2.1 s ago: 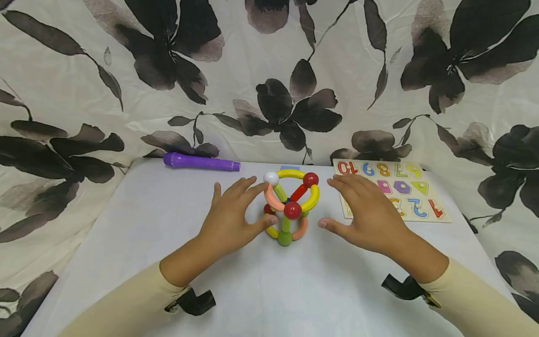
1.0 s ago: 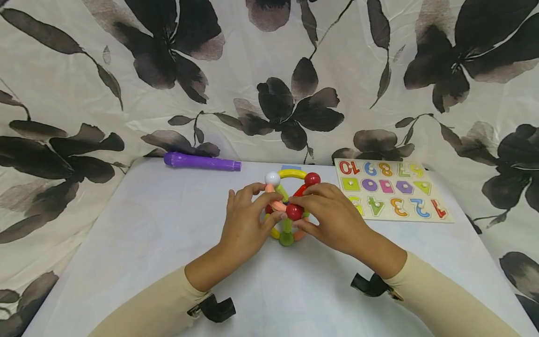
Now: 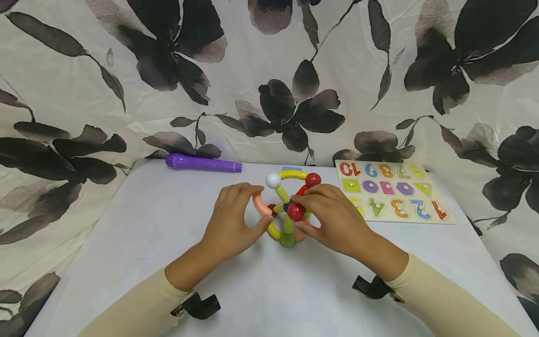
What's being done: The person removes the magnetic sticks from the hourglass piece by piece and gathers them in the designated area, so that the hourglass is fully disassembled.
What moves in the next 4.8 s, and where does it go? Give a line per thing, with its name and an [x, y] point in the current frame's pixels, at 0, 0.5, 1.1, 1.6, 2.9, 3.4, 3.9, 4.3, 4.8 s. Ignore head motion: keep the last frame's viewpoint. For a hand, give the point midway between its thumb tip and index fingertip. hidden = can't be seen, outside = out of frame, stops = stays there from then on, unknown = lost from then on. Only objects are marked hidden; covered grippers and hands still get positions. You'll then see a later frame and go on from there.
peach curved magnetic stick: [261, 206] [233, 208] [203, 215] [185, 219] stops
red magnetic ball: [296, 212] [296, 212] [297, 212] [296, 212] [296, 211] [297, 212] [298, 212] [305, 210] [314, 206]
red straight magnetic stick: [302, 191] [302, 191] [302, 191] [302, 191] [302, 191] [299, 197] [297, 203] [295, 208] [300, 207]
yellow curved magnetic stick: [315, 201] [315, 201] [315, 201] [315, 201] [315, 201] [313, 204] [316, 196] [318, 191] [316, 184]
white magnetic ball: [273, 181] [273, 181] [273, 181] [273, 181] [273, 181] [273, 181] [272, 183] [271, 187] [272, 196]
left hand: [259, 204] [230, 208] [199, 216] [183, 219] [254, 209] [267, 178] [266, 181] [264, 186] [263, 195]
right hand: [285, 213] [287, 213] [288, 213] [288, 213] [303, 207] [291, 210] [291, 211] [299, 210] [310, 207]

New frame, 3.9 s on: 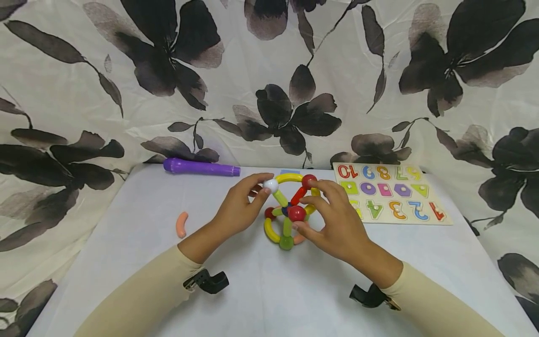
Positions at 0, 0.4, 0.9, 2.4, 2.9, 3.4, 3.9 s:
red magnetic ball: [296, 214] [304, 213] [312, 209] [317, 195] stops
yellow curved magnetic stick: [314, 198] [315, 193] [313, 186] [302, 178] stops
white magnetic ball: [270, 186] [269, 190] [270, 199] [285, 211] stops
left hand: [264, 184] [262, 189] [261, 198] [262, 182] [278, 174] stops
right hand: [289, 214] [297, 213] [308, 210] [306, 195] stops

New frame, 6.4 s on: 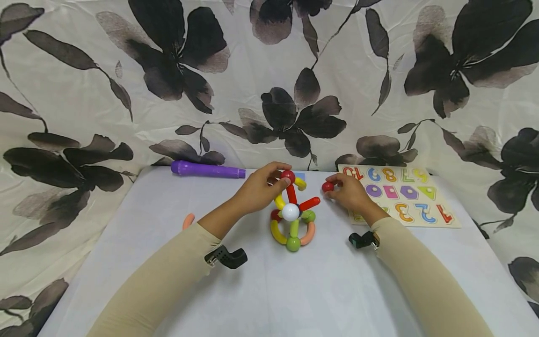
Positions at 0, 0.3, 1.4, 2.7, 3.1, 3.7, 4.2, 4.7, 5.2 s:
red straight magnetic stick: [310, 203] [310, 203] [309, 203] [311, 203] [334, 202] [364, 213] [370, 236] [366, 247] [367, 254]
right hand: [318, 188] [316, 190] [301, 203] [296, 203] [321, 196] [352, 213] [358, 237] [354, 249] [334, 225]

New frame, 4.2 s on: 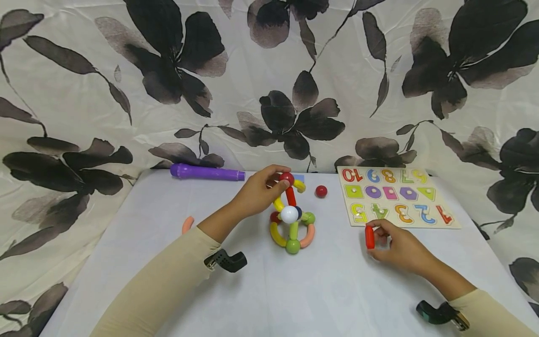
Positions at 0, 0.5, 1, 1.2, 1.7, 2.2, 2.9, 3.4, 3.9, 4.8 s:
red straight magnetic stick: [370, 238] [365, 248] [366, 255] stops
white magnetic ball: [289, 215] [289, 215] [289, 215] [289, 215] [289, 214] [294, 215] [308, 213] [317, 207] [321, 202] [321, 202]
left hand: [282, 177] [282, 178] [283, 178] [283, 178] [282, 178] [280, 177] [274, 182] [270, 191] [269, 198] [273, 196]
right hand: [358, 239] [354, 251] [333, 227] [310, 216] [280, 218] [284, 216] [298, 212] [308, 205] [311, 199] [311, 199]

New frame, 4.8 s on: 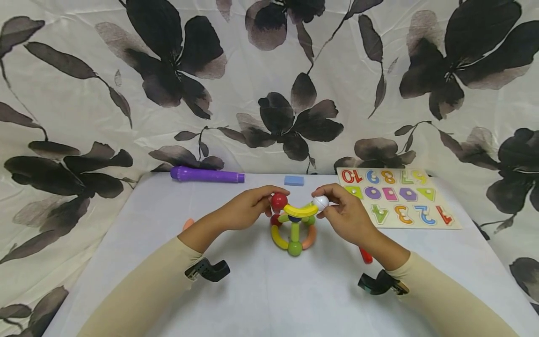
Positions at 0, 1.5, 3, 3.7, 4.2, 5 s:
yellow curved magnetic stick: hidden [282, 188] [234, 211] [211, 228] [196, 227] [193, 229]
left hand: [273, 197] [271, 200] [232, 223] [207, 226] [192, 226] [191, 229]

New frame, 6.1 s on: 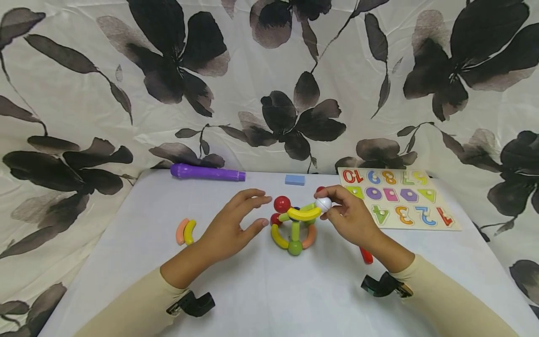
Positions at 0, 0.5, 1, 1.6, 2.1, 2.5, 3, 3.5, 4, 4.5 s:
white magnetic ball: [323, 204] [322, 204] [318, 203] [319, 204] [319, 205] [320, 204] [326, 197] [338, 184] [339, 186] [336, 190]
left hand: [261, 210] [276, 202] [273, 189] [284, 204] [285, 204] [285, 204] [285, 203] [285, 203] [284, 200] [282, 198]
right hand: [313, 201] [313, 201] [308, 201] [305, 205] [305, 206] [306, 206] [312, 198] [324, 181] [328, 185] [325, 189]

